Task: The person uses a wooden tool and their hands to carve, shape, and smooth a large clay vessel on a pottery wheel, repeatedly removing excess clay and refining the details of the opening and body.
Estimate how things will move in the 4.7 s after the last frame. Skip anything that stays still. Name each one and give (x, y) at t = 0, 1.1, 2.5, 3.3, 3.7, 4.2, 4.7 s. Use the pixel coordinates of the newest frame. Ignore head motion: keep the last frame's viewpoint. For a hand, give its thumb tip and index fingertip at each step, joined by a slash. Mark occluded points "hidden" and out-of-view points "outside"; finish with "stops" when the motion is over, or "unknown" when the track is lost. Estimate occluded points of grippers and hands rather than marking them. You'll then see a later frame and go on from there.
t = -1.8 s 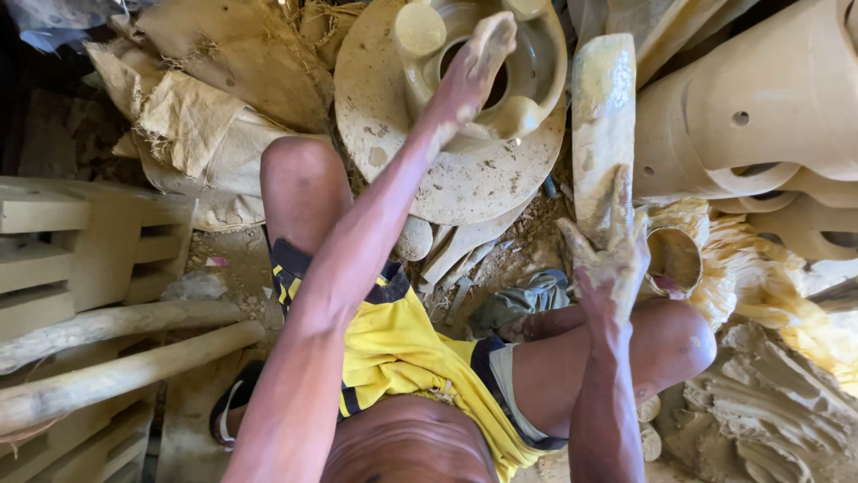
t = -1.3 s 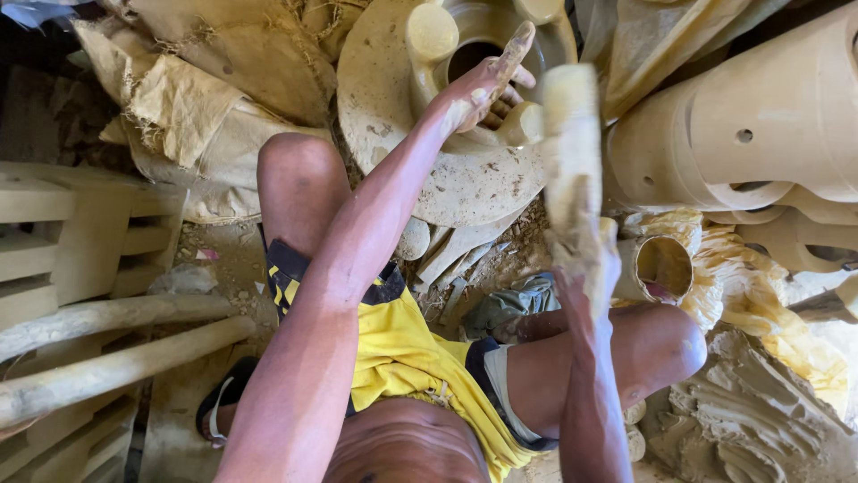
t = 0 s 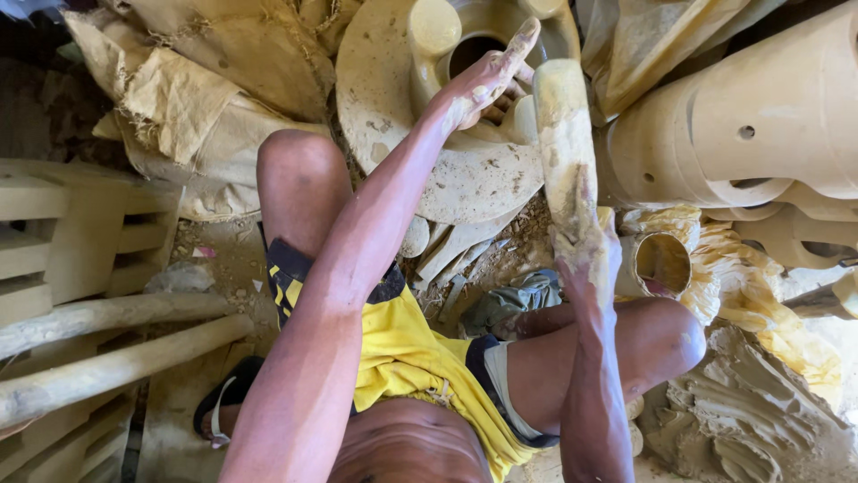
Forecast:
flat wooden paddle: (567, 150) (581, 153) (695, 207) (648, 216) (638, 190) (647, 207) (553, 233)
clay vessel with three knobs: (485, 62) (498, 49) (503, 73) stops
left hand: (521, 61)/(525, 74) (528, 46)/(537, 78) (615, 248)/(641, 236) (589, 367)/(602, 364) (576, 358)/(585, 358) (537, 296)/(547, 301) (411, 168)/(385, 169)
right hand: (552, 235)/(565, 206) (571, 239)/(585, 209) (640, 234)/(699, 202) (591, 202)/(618, 178) (604, 198)/(623, 175) (606, 231)/(598, 225) (526, 239)/(531, 234)

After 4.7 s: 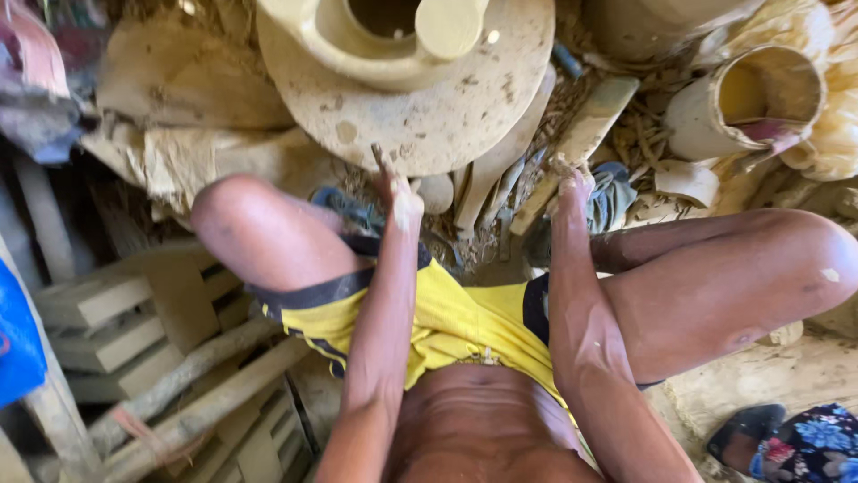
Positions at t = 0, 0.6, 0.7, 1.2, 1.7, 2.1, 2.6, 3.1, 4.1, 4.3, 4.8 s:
pointed tubular carving tool: hidden hidden hidden hidden (553, 156) (545, 97) (553, 84) (545, 89) (552, 103) (545, 99) (553, 110)
clay vessel with three knobs: (382, 27) (418, 41) (429, 33) outside outside outside outside outside outside outside outside
round pottery wheel: (409, 114) (431, 120) (439, 119) (439, 122) (432, 124) (431, 124) (434, 121) (434, 120) (440, 117) (435, 114) (438, 123)
left hand: (384, 144)/(369, 151) (360, 136)/(350, 142) (355, 136)/(345, 142) (353, 143)/(349, 146) (334, 138)/(333, 139) (330, 133)/(330, 132) (348, 146)/(341, 151) (414, 164)/(406, 169) (348, 132)/(354, 138) (361, 137)/(364, 144) (369, 146)/(370, 149)
right hand: (558, 158)/(565, 149) (505, 183)/(507, 172) (495, 181)/(498, 168) (508, 179)/(515, 165) (537, 152)/(556, 134) (529, 101)/(555, 60) (538, 103)/(557, 52) (532, 116)/(554, 69) (537, 116)/(548, 57) (530, 114)/(546, 62) (539, 122)/(547, 62)

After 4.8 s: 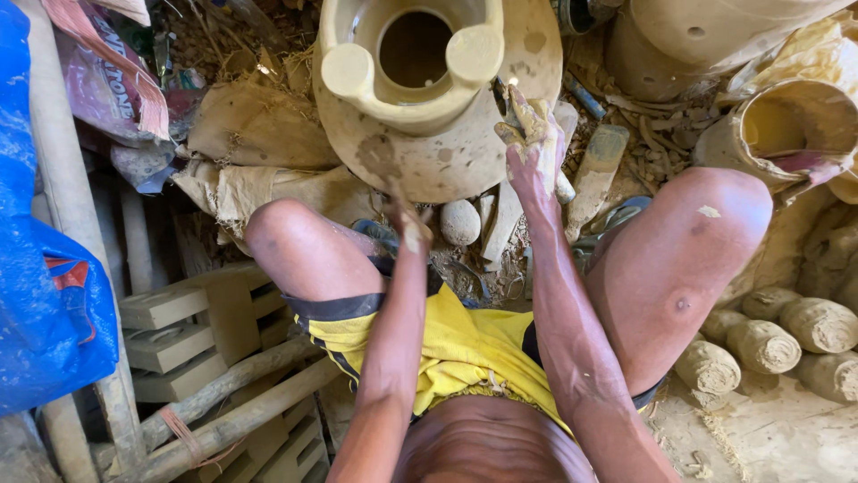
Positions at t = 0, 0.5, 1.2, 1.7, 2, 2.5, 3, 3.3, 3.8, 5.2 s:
pointed tubular carving tool: (527, 131) (520, 135) (513, 144) (506, 148) (515, 156) (495, 194) (504, 198) (539, 160) (520, 158) (514, 162)
clay vessel with three knobs: (413, 51) (412, 51) (413, 60) (414, 63) (417, 64) (393, 75) (393, 75) (393, 75) (393, 75) (409, 68)
round pottery wheel: (437, 153) (433, 155) (433, 161) (436, 163) (437, 162) (410, 163) stops
left hand: (389, 181)/(393, 185) (437, 188)/(449, 193) (435, 195)/(443, 198) (410, 194)/(416, 197) (416, 196)/(421, 199) (461, 191)/(443, 177) (450, 195)/(446, 185) (458, 173)/(461, 175) (648, 160)/(637, 94) (449, 112)/(452, 97)
right hand: (516, 142)/(517, 93) (508, 147)/(513, 105) (506, 158)/(514, 118) (499, 165)/(518, 132) (497, 161)/(534, 148) (491, 212)/(487, 179) (506, 214)/(508, 188) (531, 165)/(538, 153) (540, 176)/(553, 157) (515, 202)/(530, 169)

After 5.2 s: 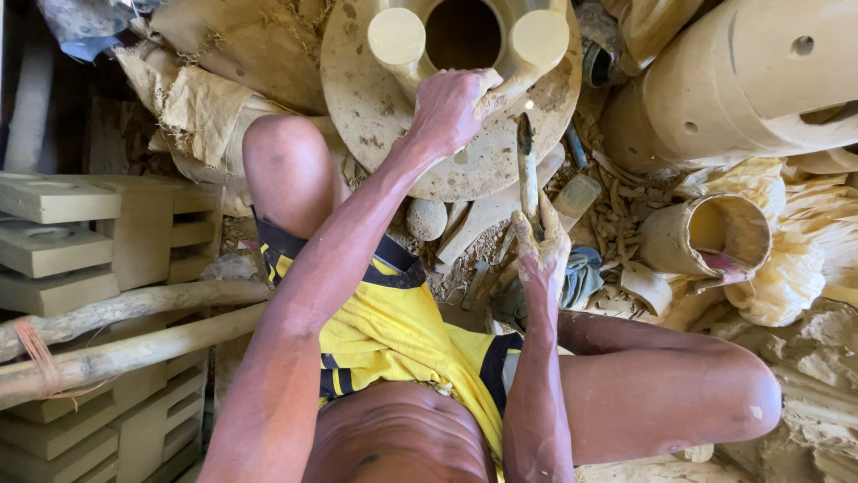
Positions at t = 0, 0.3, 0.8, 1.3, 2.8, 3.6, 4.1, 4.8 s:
pointed tubular carving tool: (528, 177) (517, 181) (510, 174) (497, 155) (511, 163) (540, 171) (522, 181) (520, 193)
clay vessel with three knobs: (466, 38) (469, 40) (468, 38) (455, 27) outside stops
left hand: (478, 101)/(487, 87) (470, 100)/(476, 86) (466, 97)/(475, 97) (466, 98)/(489, 83) (474, 98)/(493, 79) (508, 83)/(506, 69) (506, 120)/(507, 65) (497, 87)/(504, 35)
right hand: (516, 216)/(539, 190) (510, 216)/(535, 190) (505, 210)/(528, 182) (498, 173)/(512, 152) (538, 174)/(521, 175) (516, 209)/(520, 188) (507, 216)/(508, 197) (508, 221)/(509, 200)

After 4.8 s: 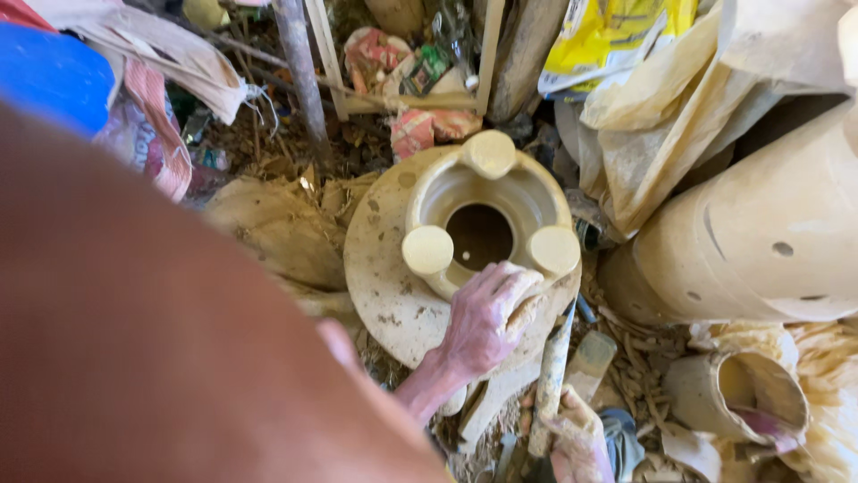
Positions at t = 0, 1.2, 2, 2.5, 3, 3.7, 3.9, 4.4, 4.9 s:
pointed tubular carving tool: (551, 378) (542, 360) (558, 361) (570, 344) (563, 369) (540, 360) (534, 362) (520, 368) (516, 363)
left hand: (533, 308)/(537, 276) (543, 323)/(549, 292) (530, 294)/(533, 272) (607, 381)/(638, 354) (505, 295)/(509, 272) (505, 290)/(514, 270) (495, 282)/(510, 274) (493, 283)/(502, 288) (505, 279)/(509, 286)
right hand: (545, 408)/(540, 384) (541, 389)/(527, 375) (553, 382)/(542, 373) (557, 386)/(558, 378) (544, 389)/(548, 373) (524, 394)/(547, 371) (526, 401)/(545, 380) (521, 403)/(538, 374) (515, 401)/(532, 370)

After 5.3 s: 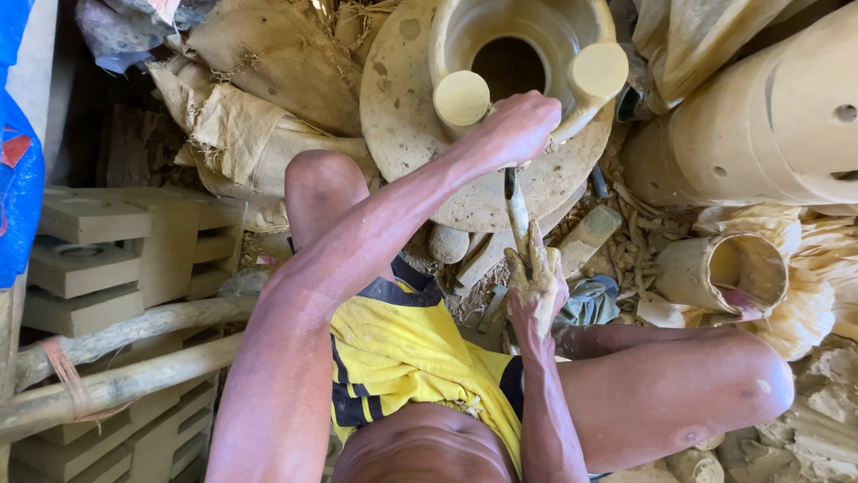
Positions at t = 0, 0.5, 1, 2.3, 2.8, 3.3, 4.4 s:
pointed tubular carving tool: (519, 220) (510, 210) (512, 205) (550, 242) (491, 256) (479, 256) (535, 261)
clay vessel with three knobs: (517, 64) (516, 65) (506, 70) (506, 70) (506, 70) (506, 70) (491, 72)
left hand: (533, 130)/(537, 138) (551, 125)/(548, 129) (361, 72)/(359, 55) (499, 194)/(504, 184) (495, 208)/(515, 184) (471, 209)/(492, 194) (480, 204)/(487, 193)
right hand: (511, 255)/(536, 226) (512, 225)/(515, 199) (532, 214)/(506, 208) (560, 264)/(533, 247) (502, 275)/(473, 263) (488, 274)/(464, 262) (541, 276)/(520, 257)

